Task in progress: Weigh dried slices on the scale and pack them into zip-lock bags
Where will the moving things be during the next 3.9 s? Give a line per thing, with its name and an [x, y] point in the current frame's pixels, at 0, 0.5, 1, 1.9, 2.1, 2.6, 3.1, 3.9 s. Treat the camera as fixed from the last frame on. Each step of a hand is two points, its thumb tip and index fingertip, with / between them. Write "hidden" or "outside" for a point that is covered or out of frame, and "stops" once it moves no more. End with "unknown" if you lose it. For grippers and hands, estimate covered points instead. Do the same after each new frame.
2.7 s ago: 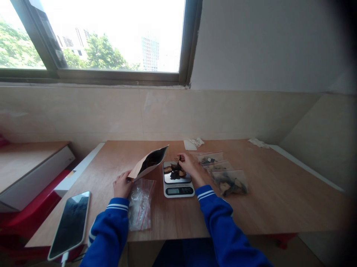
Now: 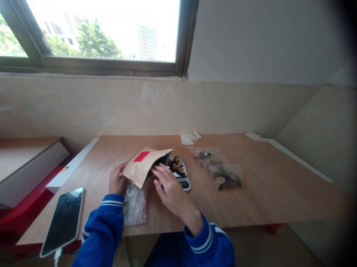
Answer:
brown paper pouch with red label: [144, 165] [146, 176] [145, 173] [129, 148] stops
clear zip-lock bag: hidden hidden hidden hidden hidden hidden [135, 199] [144, 195]
left hand: [126, 173]/[127, 165] [127, 171]/[128, 166] [126, 172]/[128, 166] [126, 169]/[123, 171] [124, 169]/[118, 166] [115, 177]/[118, 176] [128, 190]/[133, 185] [143, 193]/[143, 182]

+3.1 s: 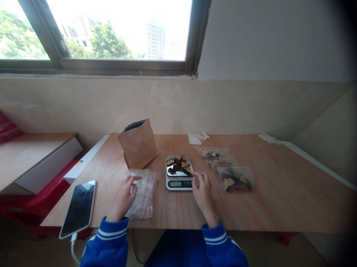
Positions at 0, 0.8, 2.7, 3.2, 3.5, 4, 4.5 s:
clear zip-lock bag: [142, 193] [151, 190] [157, 172] [157, 172] [157, 172] [157, 172] hidden
dark dried slice: [172, 171] [172, 171] [172, 171] [172, 171] [172, 171] [177, 173] [163, 169]
handful of dried slices: [184, 165] [184, 165] [185, 158] [167, 161] [163, 165] [158, 172] hidden
left hand: [136, 184]/[141, 180] [150, 188]/[150, 177] [150, 169]/[149, 165] unknown
right hand: [195, 178]/[191, 173] [159, 188]/[158, 186] [188, 160]/[187, 152] [163, 162]/[162, 160] [176, 155]/[170, 152] [175, 171]/[172, 170] [167, 164]/[163, 161]

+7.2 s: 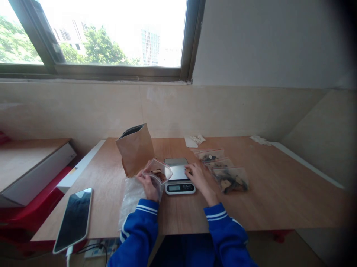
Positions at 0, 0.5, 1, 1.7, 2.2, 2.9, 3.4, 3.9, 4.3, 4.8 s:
clear zip-lock bag: [157, 177] [162, 180] [170, 179] [183, 189] [189, 189] [185, 190] [184, 192] stops
left hand: [146, 174]/[145, 170] [151, 182]/[148, 174] [163, 185]/[160, 176] [163, 177]/[165, 176] [173, 183]/[177, 179] [169, 181]/[170, 179] [165, 183]/[166, 182] [166, 185]/[167, 183] [166, 185]/[168, 183] [169, 186]/[169, 184]
right hand: [188, 172]/[185, 169] [181, 165]/[176, 163] [180, 182]/[178, 168] [204, 174]/[192, 173] [214, 178]/[200, 183] [205, 178]/[200, 180] [205, 183]/[197, 183] [206, 184]/[202, 184] [205, 184]/[200, 183] [203, 184]/[200, 183]

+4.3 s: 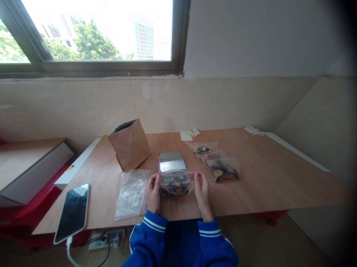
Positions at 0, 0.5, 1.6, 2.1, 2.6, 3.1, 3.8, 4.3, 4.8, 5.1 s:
left hand: [160, 177]/[162, 176] [162, 178]/[163, 176] [166, 179]/[167, 179] [168, 179]/[168, 178] [167, 179]/[167, 177] [170, 181]/[171, 180] [172, 183]/[173, 182] [173, 183]/[173, 181] [175, 184]/[175, 184] [171, 177]/[174, 182]
right hand: [196, 174]/[193, 174] [195, 175]/[193, 174] [194, 175]/[190, 177] [190, 177]/[186, 175] [189, 178]/[188, 170] [186, 181]/[184, 180] [182, 182]/[180, 181] [182, 182]/[180, 183] [177, 182]/[177, 183] [186, 179]/[180, 181]

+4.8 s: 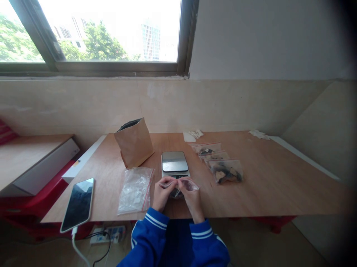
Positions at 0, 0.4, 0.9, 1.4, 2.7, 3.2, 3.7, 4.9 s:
brown paper pouch with red label: [134, 143] [134, 143] [134, 143] hidden [150, 166] [149, 165] [144, 161] [144, 153]
clear zip-lock bag: [177, 188] [178, 186] [191, 168] [199, 156] [202, 154] stops
left hand: [177, 182]/[177, 183] [173, 176]/[175, 181] [131, 163]/[126, 159] unknown
right hand: [179, 181]/[178, 182] [188, 178]/[181, 180] unknown

